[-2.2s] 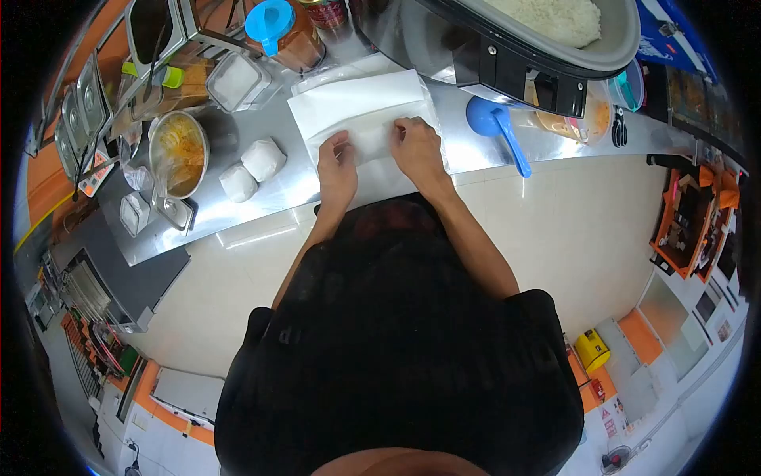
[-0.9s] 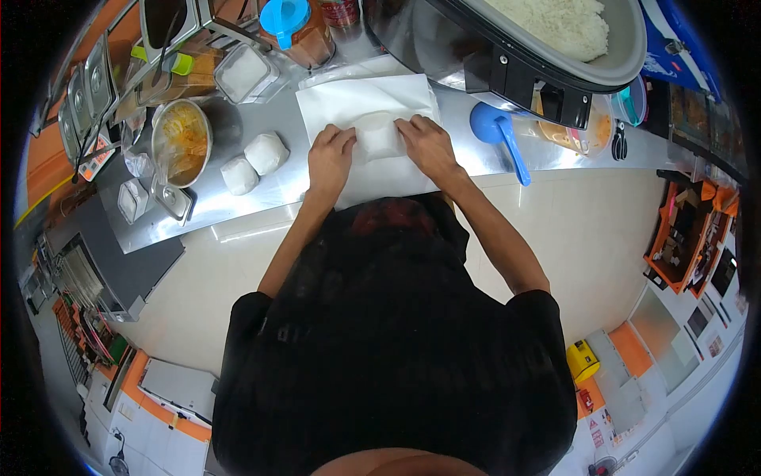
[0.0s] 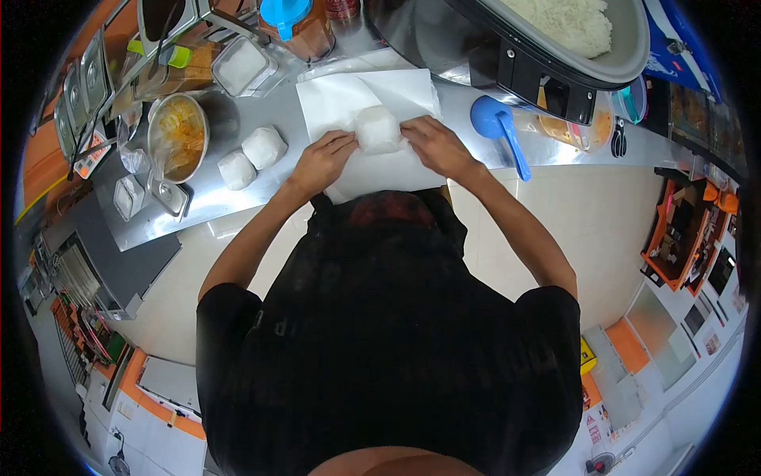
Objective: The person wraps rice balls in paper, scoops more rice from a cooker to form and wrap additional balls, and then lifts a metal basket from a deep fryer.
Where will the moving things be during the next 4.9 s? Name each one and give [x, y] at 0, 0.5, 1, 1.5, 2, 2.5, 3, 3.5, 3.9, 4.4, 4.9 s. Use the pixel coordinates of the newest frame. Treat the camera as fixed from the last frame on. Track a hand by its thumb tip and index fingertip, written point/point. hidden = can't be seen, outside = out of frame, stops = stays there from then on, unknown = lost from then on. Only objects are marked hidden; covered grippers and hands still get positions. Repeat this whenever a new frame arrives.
paper-wrapped rice ball: [377, 130] [377, 127] [379, 135] [384, 130] [375, 126] [292, 114] [237, 117] stops
blue plastic rice scoop: [493, 120] [493, 120] [493, 120] [493, 120] [493, 120] [493, 120] [493, 120] [493, 120] [498, 121] [403, 146] [403, 139]
white wrapping paper sheet: [371, 95] [371, 95] [371, 95] [371, 95] [371, 95] [346, 134] [376, 127] [387, 129] [384, 120] [395, 112] [395, 112]
left hand: [343, 154]/[354, 141] [357, 131]/[343, 102] [358, 139]/[367, 111] [369, 150]/[367, 134] [349, 140]/[328, 127] [291, 116]/[286, 112] [234, 116]/[217, 115] [368, 154]/[360, 124] [411, 176]/[409, 138] [406, 177]/[409, 133] [415, 171]/[414, 136]
right hand: [414, 145]/[403, 134] [397, 119]/[408, 107] [405, 122]/[394, 113] [392, 93]/[389, 99] [388, 87]/[366, 114] [350, 108]/[352, 94] [415, 122]/[430, 100] [421, 141]/[440, 117] [504, 152]/[518, 135] [403, 179]/[416, 161] [400, 170]/[412, 151]

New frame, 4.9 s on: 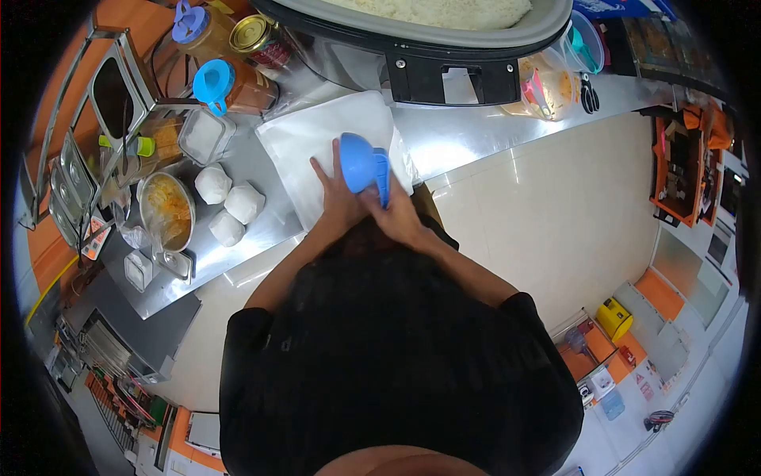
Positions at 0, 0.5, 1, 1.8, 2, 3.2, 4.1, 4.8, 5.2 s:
blue plastic rice scoop: [361, 164] [387, 174] [417, 172] outside outside outside outside outside outside
left hand: [385, 190]/[376, 156] [364, 214]/[359, 173] [301, 234]/[326, 203] [294, 45]/outside [340, 60]/[255, 6] [336, 68]/[260, 14] [338, 71]/[261, 18] [339, 66]/[264, 13] [329, 96]/[279, 45]
right hand: [365, 195]/[373, 174] [404, 194]/[405, 165] [422, 192]/[424, 163] outside outside outside outside outside outside

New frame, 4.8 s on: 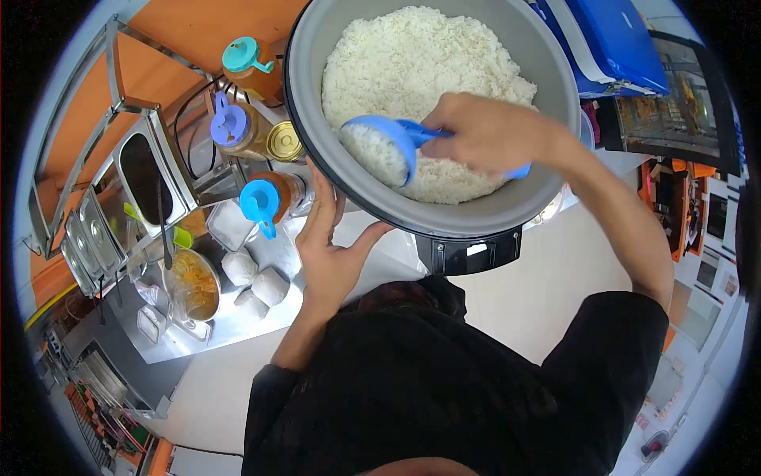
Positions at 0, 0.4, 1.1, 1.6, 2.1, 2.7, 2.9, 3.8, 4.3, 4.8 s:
blue plastic rice scoop: [384, 148] [395, 123] [400, 129] [496, 288] [394, 270] [395, 247] [389, 240] [359, 247] stops
molded portion of white rice: [375, 154] [384, 123] [386, 128] [500, 285] [392, 266] [392, 243] [376, 241] hidden hidden hidden
left hand: [385, 225]/[321, 162] [372, 242]/[334, 196] [363, 246]/[346, 211] [357, 282]/[354, 255] [352, 266]/[355, 257] [356, 267]/[373, 222] [351, 277]/[354, 219] [371, 288]/[325, 251] [371, 290]/[323, 251] unknown
right hand: [430, 140]/[439, 137] [436, 128]/[461, 143] [464, 153]/[472, 160] [503, 332]/[485, 314] [406, 290]/[398, 301] [413, 263]/[402, 262] [402, 263]/[397, 246] [352, 271]/[352, 244] [360, 273]/[353, 249] [350, 269]/[353, 242]

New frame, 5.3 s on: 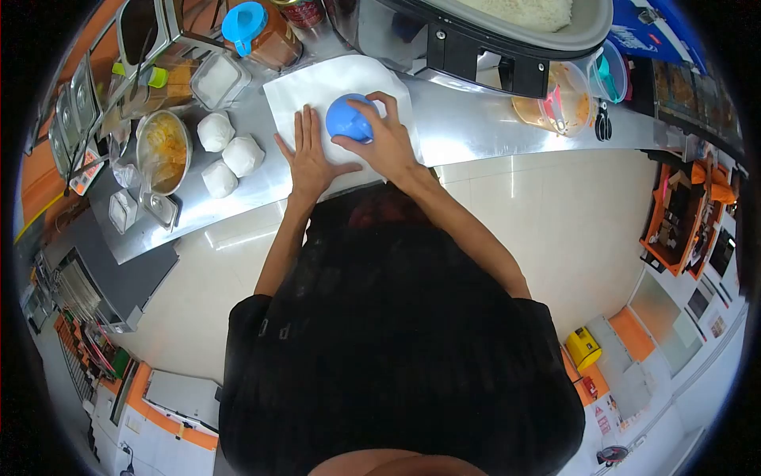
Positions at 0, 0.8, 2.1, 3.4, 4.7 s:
blue plastic rice scoop: [351, 119] [469, 114] stops
white wrapping paper sheet: [339, 125] [344, 128] [345, 123] [351, 108] [351, 122]
left hand: [359, 167]/[311, 112] [375, 169]/[392, 157] [292, 142]/[293, 163] [340, 98]/[331, 65] [361, 110]/[352, 110]
right hand: [340, 143]/[353, 104] [420, 160]/[388, 143] [397, 109]/[409, 114] [384, 92]/[391, 87] [330, 173]/[343, 132]

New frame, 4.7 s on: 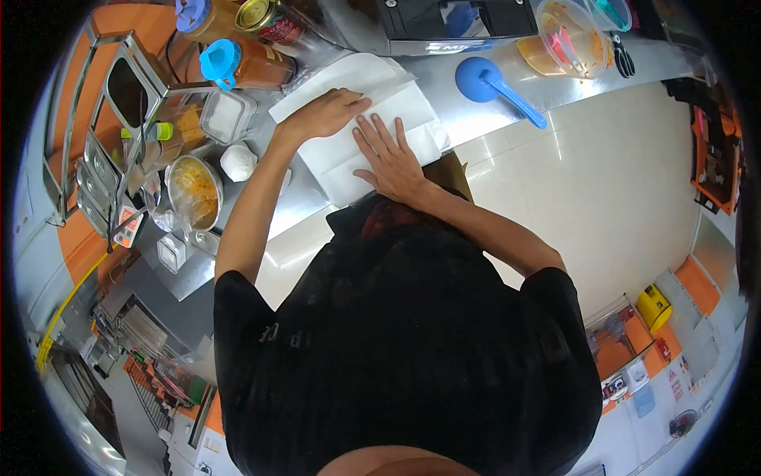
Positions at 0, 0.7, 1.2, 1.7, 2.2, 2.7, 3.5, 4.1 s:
left hand: [366, 105]/[360, 107] [403, 145]/[367, 104] unknown
right hand: [355, 175]/[357, 132] [431, 109]/[435, 103] [395, 69]/[413, 75] [413, 81]/[423, 70] [421, 84]/[429, 75] [385, 114]/[387, 114] [387, 115]/[380, 110] [394, 117]/[387, 112]

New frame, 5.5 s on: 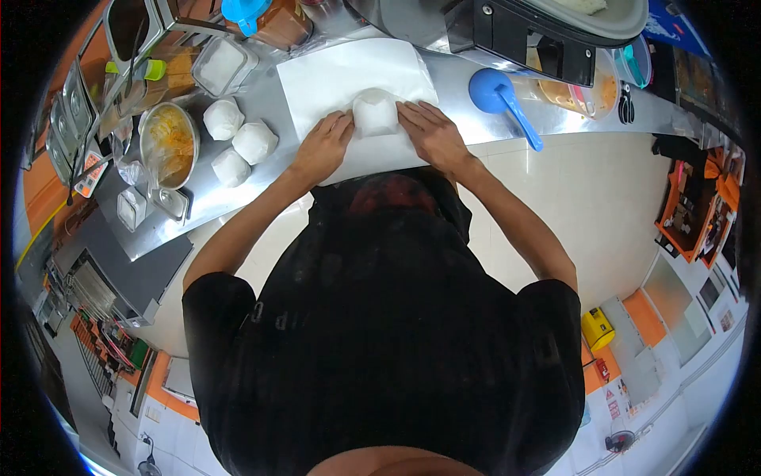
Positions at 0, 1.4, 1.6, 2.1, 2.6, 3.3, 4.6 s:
white wrapping paper sheet: [375, 113] [375, 118] [381, 113] [387, 129] [371, 92] [291, 117] hidden
left hand: [345, 138]/[351, 121] [342, 123]/[364, 105] [358, 130]/[368, 102] [362, 147]/[351, 104] [338, 107]/[337, 108] [278, 113]/[285, 104] unknown
right hand: [415, 133]/[400, 114] [399, 112]/[390, 93] [394, 85]/[405, 86] [389, 88]/[369, 114] [356, 77]/[366, 73] [292, 125]/[299, 85] [511, 134]/[532, 111]

